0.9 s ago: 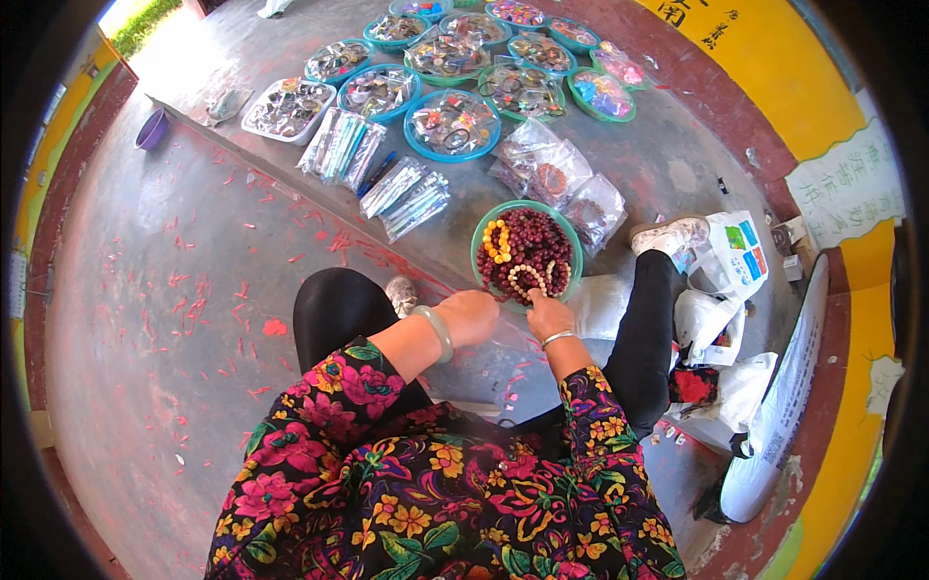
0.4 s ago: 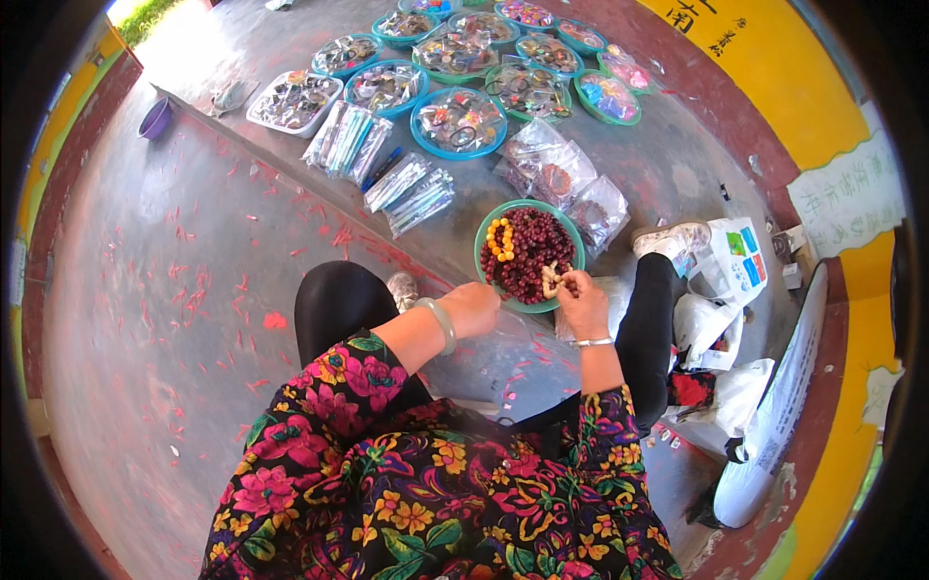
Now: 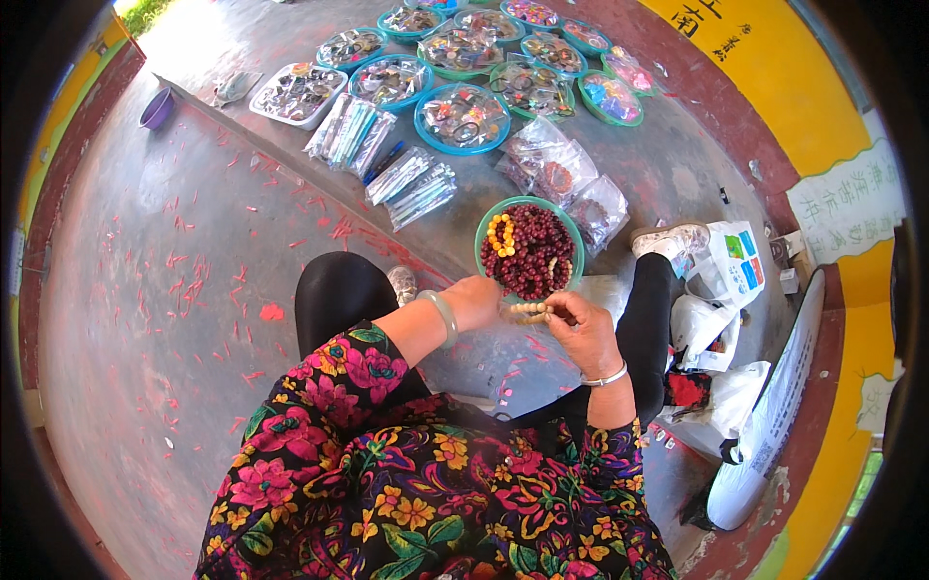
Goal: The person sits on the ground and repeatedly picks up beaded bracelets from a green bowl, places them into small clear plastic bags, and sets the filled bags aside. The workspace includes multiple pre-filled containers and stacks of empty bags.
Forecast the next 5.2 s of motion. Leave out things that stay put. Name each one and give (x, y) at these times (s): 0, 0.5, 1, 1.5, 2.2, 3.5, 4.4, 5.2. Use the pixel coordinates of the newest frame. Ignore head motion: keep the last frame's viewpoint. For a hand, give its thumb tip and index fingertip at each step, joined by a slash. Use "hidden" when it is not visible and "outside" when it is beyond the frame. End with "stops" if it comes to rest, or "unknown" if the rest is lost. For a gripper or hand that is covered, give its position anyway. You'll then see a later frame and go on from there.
cream beaded bracelet: (530, 312) (512, 315) (490, 310) (518, 325) (542, 300) hidden hidden hidden
small clear plastic bag: (508, 312) (511, 315) (518, 307) (527, 283) (541, 278) (586, 189) stops
small clear plastic bag: hidden hidden hidden hidden hidden hidden (574, 307) (549, 311)
left hand: (492, 306)/(487, 308) (506, 309)/(500, 312) (512, 291)/(511, 303) (507, 235)/(523, 251) (507, 285)/(508, 287) (508, 294)/(508, 291) (506, 289)/(503, 290) (533, 309)/(547, 272)
right hand: (552, 318)/(551, 303) (527, 326)/(525, 316) (570, 319)/(563, 288) (535, 324)/(530, 308) (562, 297)/(557, 289) (580, 305)/(581, 309) (593, 302)/(591, 306) (545, 322)/(540, 320)

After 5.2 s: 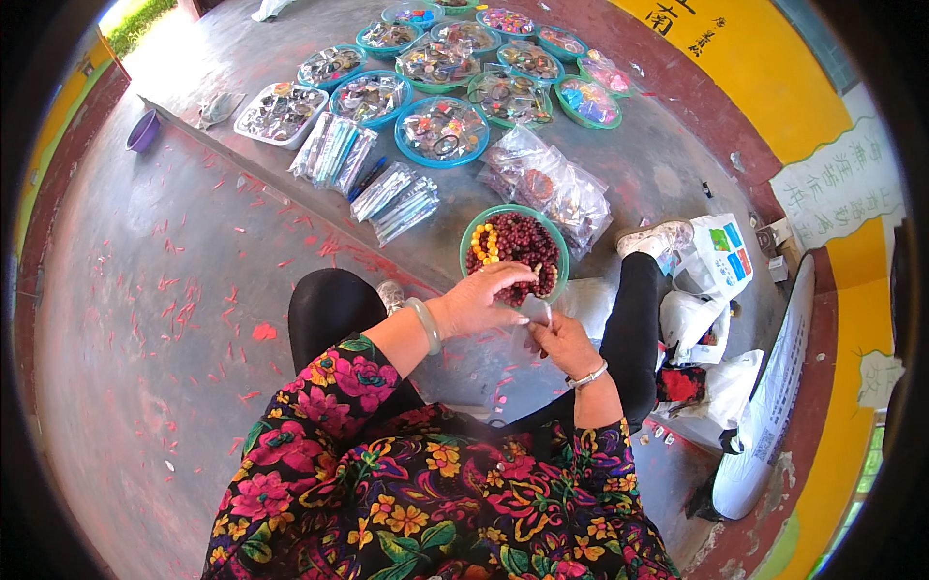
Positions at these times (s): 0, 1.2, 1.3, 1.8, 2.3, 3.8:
small clear plastic bag: (536, 316) (521, 288) (522, 288) (521, 302) (511, 313) (500, 313)
left hand: (519, 315)/(531, 277) (518, 304)/(516, 304) (516, 302)/(516, 303) (514, 300)/(513, 305) (500, 306)/(507, 288) (493, 312)/(484, 313)
right hand: (532, 327)/(528, 325) (527, 314)/(529, 317) (520, 315)/(524, 319) (530, 305)/(528, 316) (508, 336)/(514, 335) (531, 260)/(543, 242)

